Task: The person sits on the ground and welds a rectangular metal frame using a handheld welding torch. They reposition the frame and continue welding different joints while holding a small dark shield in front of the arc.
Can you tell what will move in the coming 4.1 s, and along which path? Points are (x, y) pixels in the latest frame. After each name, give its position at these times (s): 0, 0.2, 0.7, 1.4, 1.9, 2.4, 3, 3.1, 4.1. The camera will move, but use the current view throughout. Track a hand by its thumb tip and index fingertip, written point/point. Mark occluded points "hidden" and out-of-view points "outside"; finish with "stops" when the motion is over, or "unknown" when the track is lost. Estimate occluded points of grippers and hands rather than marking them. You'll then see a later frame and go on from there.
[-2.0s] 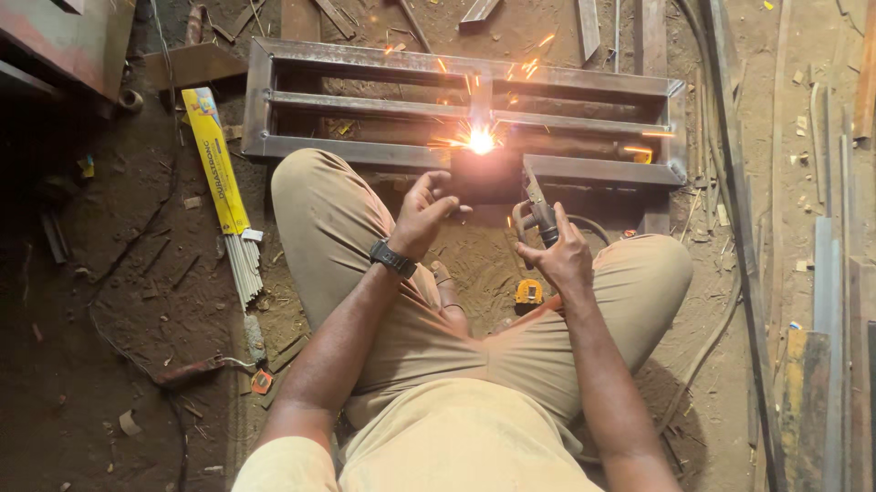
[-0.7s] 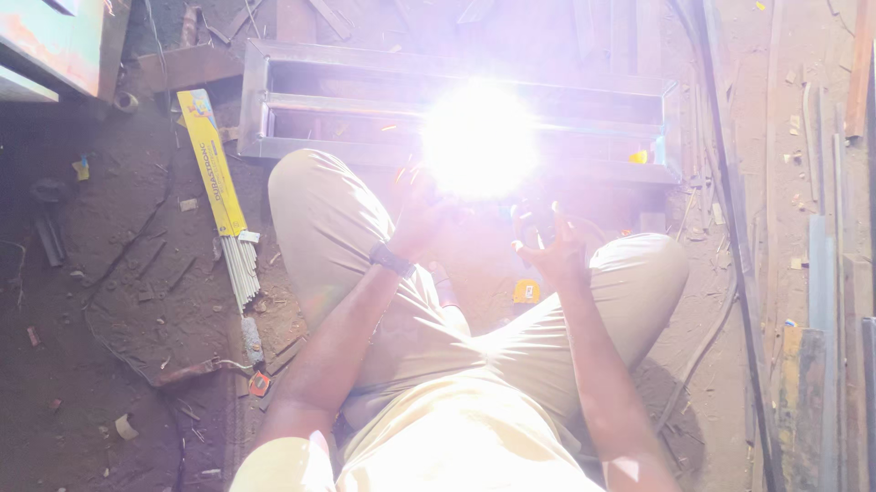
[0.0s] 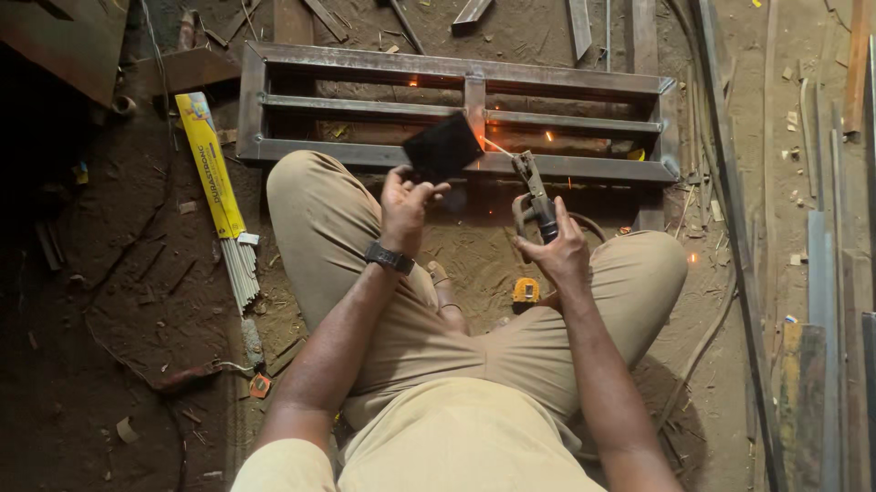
dark rectangular welding glass: (443, 148) (418, 144) (485, 175) (485, 175) (470, 160) (465, 159) (492, 154) (487, 148) (405, 94)
welding electrode holder with cable: (538, 200) (537, 203) (538, 207) (537, 206) (537, 197) (535, 199) (561, 184) (565, 182) outside
left hand: (429, 185)/(416, 165) (415, 181)/(399, 165) (452, 198)/(451, 177) (451, 200)/(452, 179) (441, 192)/(437, 172) (441, 192)/(434, 170) (461, 183)/(456, 156) (458, 181)/(454, 152) (407, 135)/(394, 121)
right hand: (516, 242)/(562, 196) (516, 245)/(560, 198) (514, 247)/(559, 201) (514, 245)/(559, 201) (514, 242)/(561, 195) (515, 243)/(560, 197) (533, 221)/(585, 181) (537, 220)/(588, 184) (416, 40)/outside

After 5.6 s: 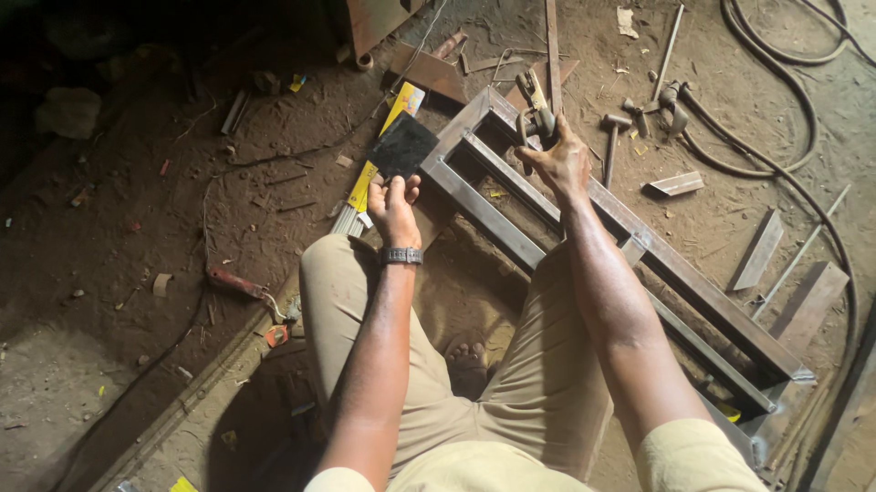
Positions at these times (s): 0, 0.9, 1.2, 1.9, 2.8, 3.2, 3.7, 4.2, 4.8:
dark rectangular welding glass: (402, 146) (506, 156) (548, 154) (518, 133) (482, 129) (502, 142) (417, 127) (456, 126) (473, 133)
welding electrode holder with cable: (538, 112) (535, 98) (587, 91) (588, 107) (538, 103) stops
left hand: (398, 177)/(393, 170) (473, 191)/(475, 166) (508, 187)/(511, 157) (486, 166)/(486, 145) (457, 168)/(459, 155) (471, 182)/(471, 165) (409, 164)/(403, 154) (436, 168)/(436, 155) (444, 168)/(443, 154)
right hand: (519, 152)/(559, 113) (541, 136)/(558, 112) (585, 127)/(586, 118) (565, 142)/(596, 116) (521, 140)/(560, 108) (548, 139)/(556, 118) (522, 146)/(556, 108) (516, 148)/(553, 107) (526, 138)/(548, 104)

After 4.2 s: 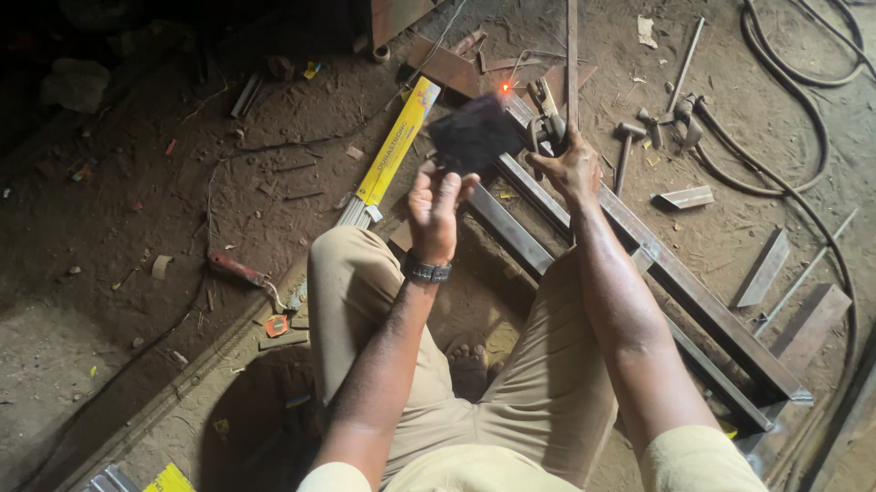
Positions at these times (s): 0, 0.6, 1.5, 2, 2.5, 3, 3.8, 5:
dark rectangular welding glass: (475, 134) (491, 142) (464, 137) (510, 151) (428, 131) (479, 139) (431, 132) (482, 137)
left hand: (452, 176)/(453, 163) (460, 176)/(460, 162) (446, 172)/(446, 160) (475, 186)/(476, 166) (426, 171)/(415, 155) (456, 183)/(451, 161) (424, 170)/(413, 154) (456, 175)/(454, 159)

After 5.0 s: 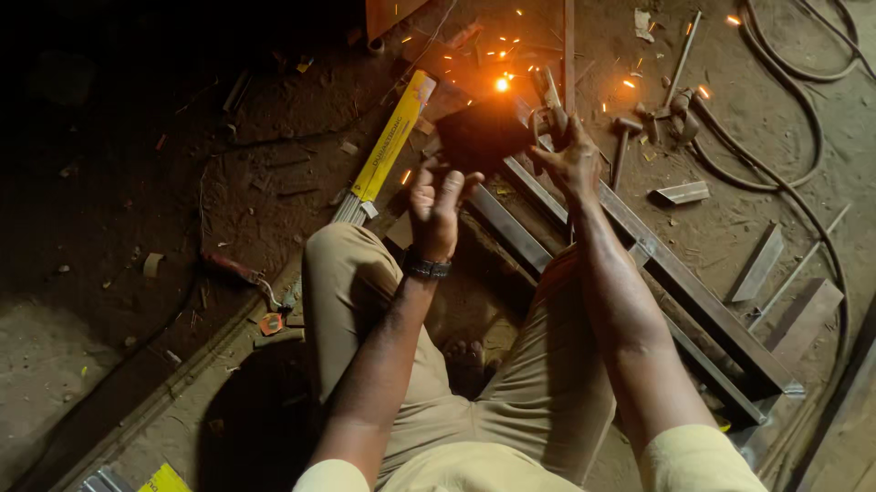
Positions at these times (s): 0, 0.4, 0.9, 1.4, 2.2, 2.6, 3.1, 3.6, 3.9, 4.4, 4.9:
dark rectangular welding glass: (483, 134) (409, 131) (427, 132) (495, 150) (407, 145) (456, 136) (504, 155) (414, 131) (414, 134) (498, 152) (418, 131)
welding electrode holder with cable: (550, 111) (537, 111) (535, 115) (534, 116) (533, 119) (535, 120) (540, 114) (533, 116) (531, 117) (529, 102) (535, 114)
left hand: (457, 173)/(455, 156) (408, 170)/(397, 158) (421, 171)/(416, 160) (470, 189)/(470, 165) (407, 180)/(391, 168) (439, 179)/(436, 165) (472, 192)/(469, 166) (412, 175)/(402, 162) (413, 179)/(400, 162) (465, 193)/(462, 163) (410, 172)/(406, 164)
right hand: (532, 151)/(562, 114) (523, 156)/(563, 115) (520, 157)/(558, 117) (532, 146)/(547, 125) (518, 161)/(551, 124) (520, 162)/(555, 123) (547, 139)/(551, 127) (518, 158)/(556, 117) (518, 160)/(551, 119) (535, 137)/(540, 125) (518, 155)/(554, 116)

